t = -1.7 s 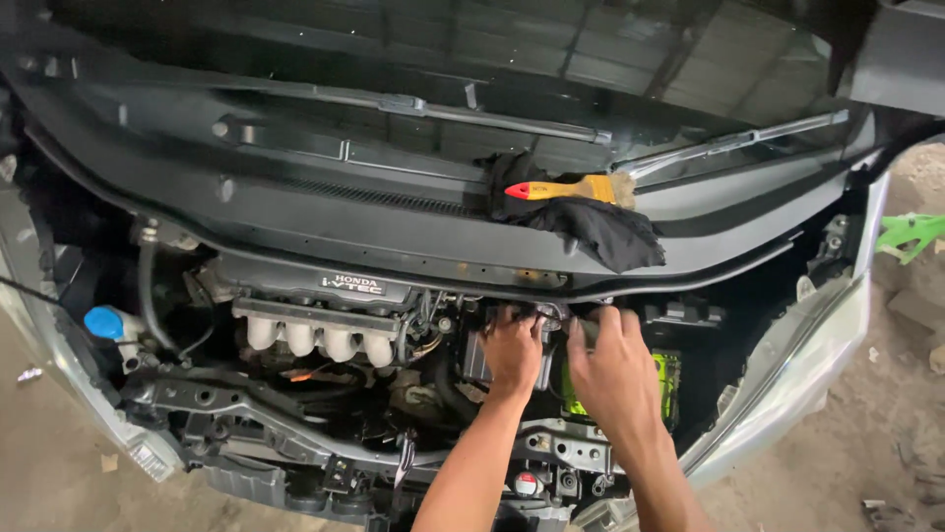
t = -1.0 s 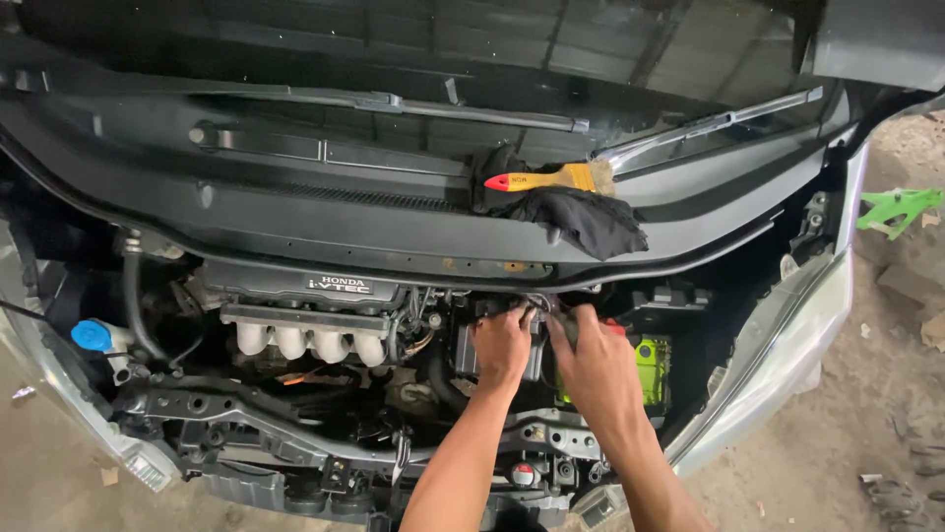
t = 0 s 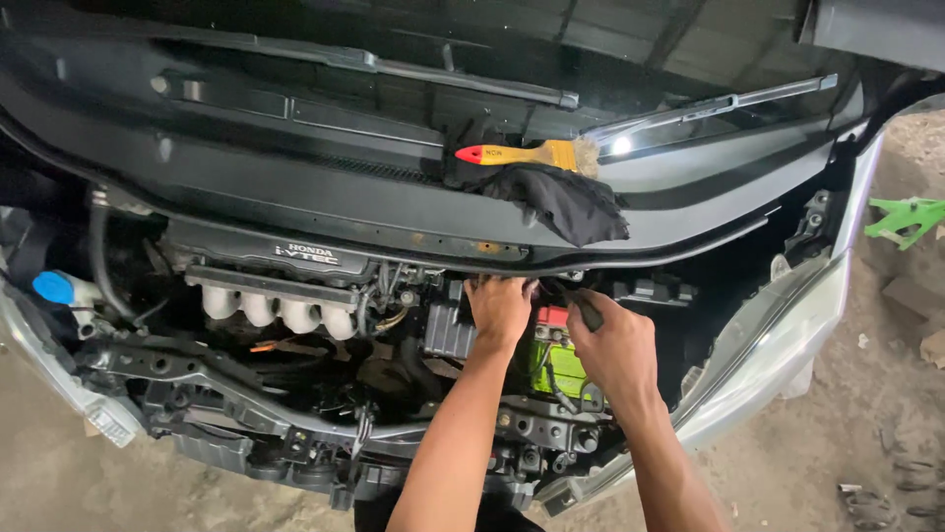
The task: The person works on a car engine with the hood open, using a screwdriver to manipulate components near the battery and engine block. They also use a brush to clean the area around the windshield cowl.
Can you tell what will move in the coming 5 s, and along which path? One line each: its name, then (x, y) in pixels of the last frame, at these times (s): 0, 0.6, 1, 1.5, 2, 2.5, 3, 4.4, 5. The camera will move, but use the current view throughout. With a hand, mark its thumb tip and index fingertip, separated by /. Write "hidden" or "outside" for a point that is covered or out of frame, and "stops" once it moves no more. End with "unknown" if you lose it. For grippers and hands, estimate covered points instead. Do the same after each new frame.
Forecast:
dark green-handled screwdriver: (582, 307) (586, 298) (584, 300) (587, 298) (583, 283) (591, 288) (589, 286) (568, 285) (626, 336)
left hand: (530, 288)/(526, 274) (536, 283)/(525, 277) (547, 284)/(542, 280) (548, 287)/(545, 279) (541, 274)/(535, 269) (536, 283)/(525, 276) (541, 279)/(529, 275) (532, 283)/(523, 280) (567, 297)/(555, 286)
right hand: (571, 311)/(575, 300) (569, 299)/(576, 289) (573, 298)/(578, 297) (577, 309)/(590, 294) (566, 282)/(588, 286) (572, 283)/(595, 296) (568, 279)/(591, 290) (558, 290)/(581, 279) (622, 340)/(630, 327)

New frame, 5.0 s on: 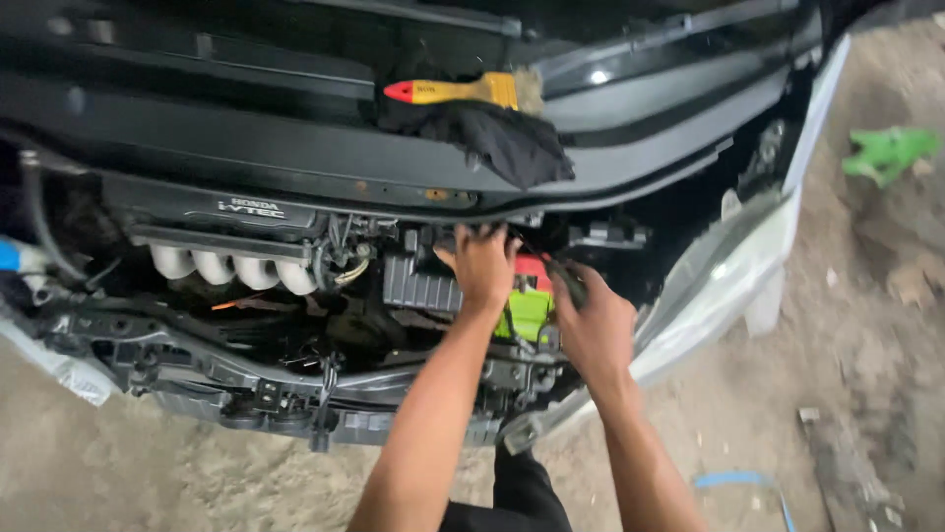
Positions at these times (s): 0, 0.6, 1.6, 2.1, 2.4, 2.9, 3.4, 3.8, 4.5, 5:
dark green-handled screwdriver: (563, 276) (610, 245) (596, 242) (595, 231) (593, 237) (590, 248) (596, 241) (595, 241) (621, 282) (842, 357)
left hand: (516, 241)/(505, 231) (548, 236)/(534, 220) (542, 235)/(537, 238) (541, 227)/(533, 240) (533, 229)/(538, 245) (544, 231)/(538, 242) (545, 230)/(538, 232) (544, 234)/(539, 239) (562, 264)/(556, 249) (694, 301)/(691, 277)
right hand: (557, 280)/(568, 267) (601, 249)/(610, 240) (589, 252)/(604, 229) (587, 233)/(603, 216) (583, 244)/(598, 214) (578, 250)/(596, 238) (581, 239)/(599, 237) (584, 245)/(605, 238) (607, 289)/(609, 270) (811, 348)/(814, 336)

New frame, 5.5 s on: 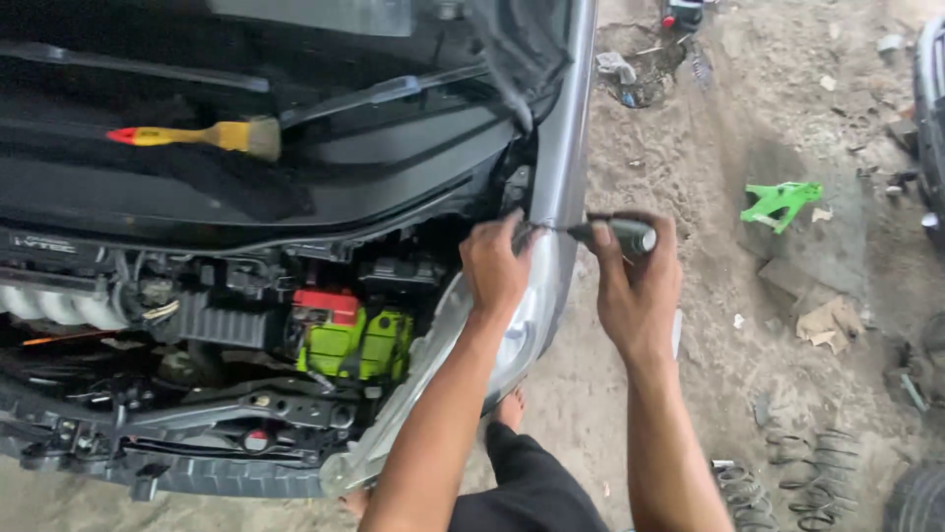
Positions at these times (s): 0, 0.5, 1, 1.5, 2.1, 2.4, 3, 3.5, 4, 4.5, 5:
dark green-handled screwdriver: (608, 233) (613, 176) (578, 141) (590, 116) (596, 114) (589, 126) (576, 135) (588, 124) (580, 125) (575, 97) (569, 103)
left hand: (537, 236)/(520, 211) (534, 188)/(521, 172) (525, 184)/(517, 175) (525, 181)/(518, 172) (527, 179)/(518, 164) (524, 182)/(514, 164) (526, 180)/(518, 164) (527, 179)/(509, 161) (530, 164)/(524, 153) stops
right hand: (600, 222)/(618, 212) (591, 175)/(612, 157) (556, 142)/(575, 112) (593, 107)/(593, 64) (585, 111)/(603, 72) (575, 122)/(596, 83) (563, 142)/(576, 110) (580, 125)/(596, 99) (563, 137)/(564, 111) (562, 93)/(573, 61) (583, 95)/(571, 72)

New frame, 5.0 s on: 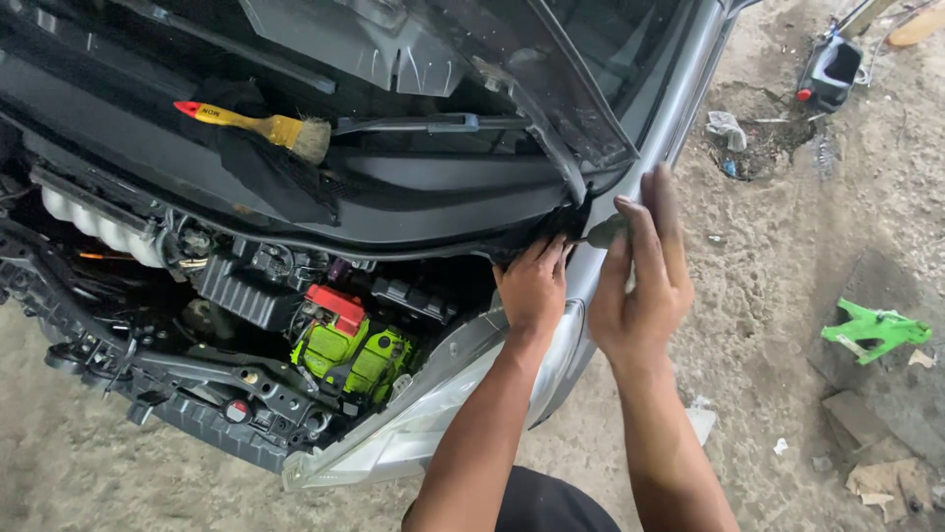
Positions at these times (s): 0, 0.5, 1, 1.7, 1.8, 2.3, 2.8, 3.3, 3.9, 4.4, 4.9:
dark green-handled screwdriver: (604, 232) (612, 235) (621, 247) (624, 284) (601, 306) (271, 348) (262, 334) (279, 318) (257, 317) (250, 318) (245, 334)
left hand: (565, 247)/(565, 234) (565, 247)/(564, 235) (565, 253)/(566, 240) (560, 260)/(560, 245) (551, 268)/(553, 247) (297, 320)/(282, 300) (304, 317)/(285, 292) (307, 318)/(296, 289) (302, 316)/(296, 292) (301, 324)/(291, 292) (306, 321)/(300, 290)
right hand: (624, 228)/(617, 199) (607, 227)/(622, 201) (633, 225)/(656, 195) (637, 252)/(667, 289) (609, 281)/(642, 300) (267, 351)/(284, 343) (251, 332)/(267, 324) (261, 317)/(286, 316) (247, 324)/(266, 310) (241, 311)/(266, 315) (240, 343)/(259, 314)

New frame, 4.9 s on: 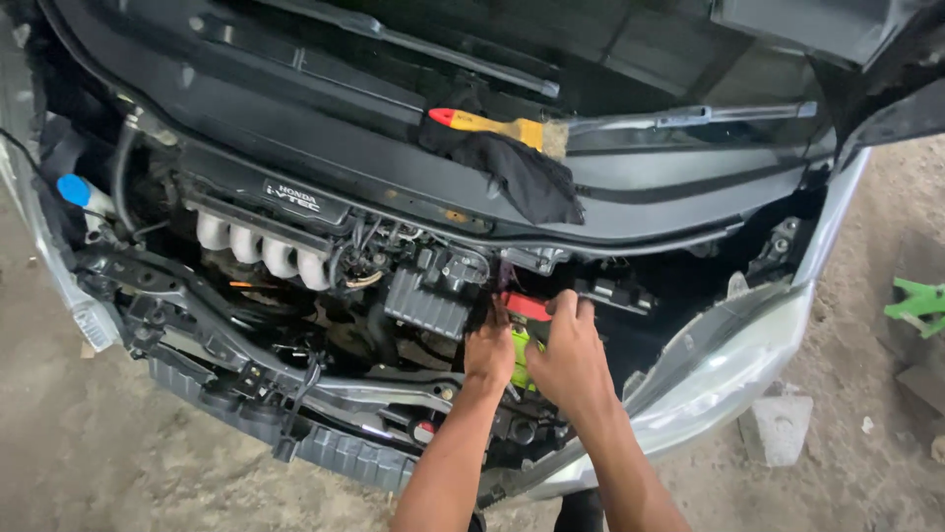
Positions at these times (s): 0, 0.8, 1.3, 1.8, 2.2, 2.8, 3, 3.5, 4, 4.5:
dark green-handled screwdriver: (537, 335) (537, 335) (531, 342) (523, 328) (511, 333) (502, 338) (510, 289) (570, 459) (554, 437) (554, 434)
left hand: (508, 328)/(494, 299) (509, 327)/(498, 301) (514, 327)/(498, 294) (515, 321)/(494, 293) (506, 328)/(492, 295) (505, 350)/(506, 336) (486, 340)/(481, 327) (477, 430)/(469, 409) (515, 410)/(501, 389) (514, 407)/(506, 400)
right hand: (531, 346)/(551, 314) (532, 353)/(549, 331) (528, 360)/(544, 328) (510, 322)/(534, 325) (508, 344)/(517, 323) (497, 352)/(505, 332) (488, 286)/(508, 276) (559, 453)/(573, 449) (550, 451)/(568, 434) (544, 442)/(565, 428)

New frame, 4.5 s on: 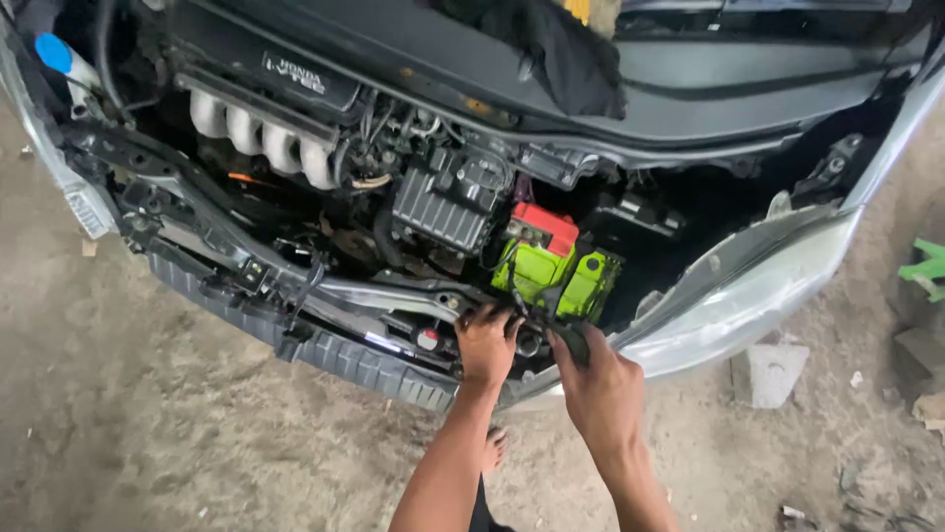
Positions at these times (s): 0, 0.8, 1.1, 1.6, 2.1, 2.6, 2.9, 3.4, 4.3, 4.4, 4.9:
dark green-handled screwdriver: (565, 337) (551, 299) (519, 312) (528, 302) (537, 291) (538, 291) (538, 296) (536, 295) (541, 294) (542, 296) (547, 341)
left hand: (521, 318)/(514, 311) (522, 306)/(515, 319) (515, 316)/(509, 321) (510, 319)/(510, 322) (511, 317)/(510, 322) (514, 318)/(508, 318) (514, 322)/(511, 322) (508, 324)/(510, 325) (510, 327)/(510, 324) (509, 326)/(510, 324) (480, 328)/(482, 310)
right hand: (555, 344)/(577, 332) (535, 290)/(562, 279) (518, 297)/(543, 287) (525, 278)/(554, 266) (533, 288)/(549, 279) (531, 290)/(551, 280) (526, 293)/(552, 274) (532, 293)/(548, 284) (528, 284)/(557, 285) (536, 300)/(554, 282) (541, 351)/(545, 330)

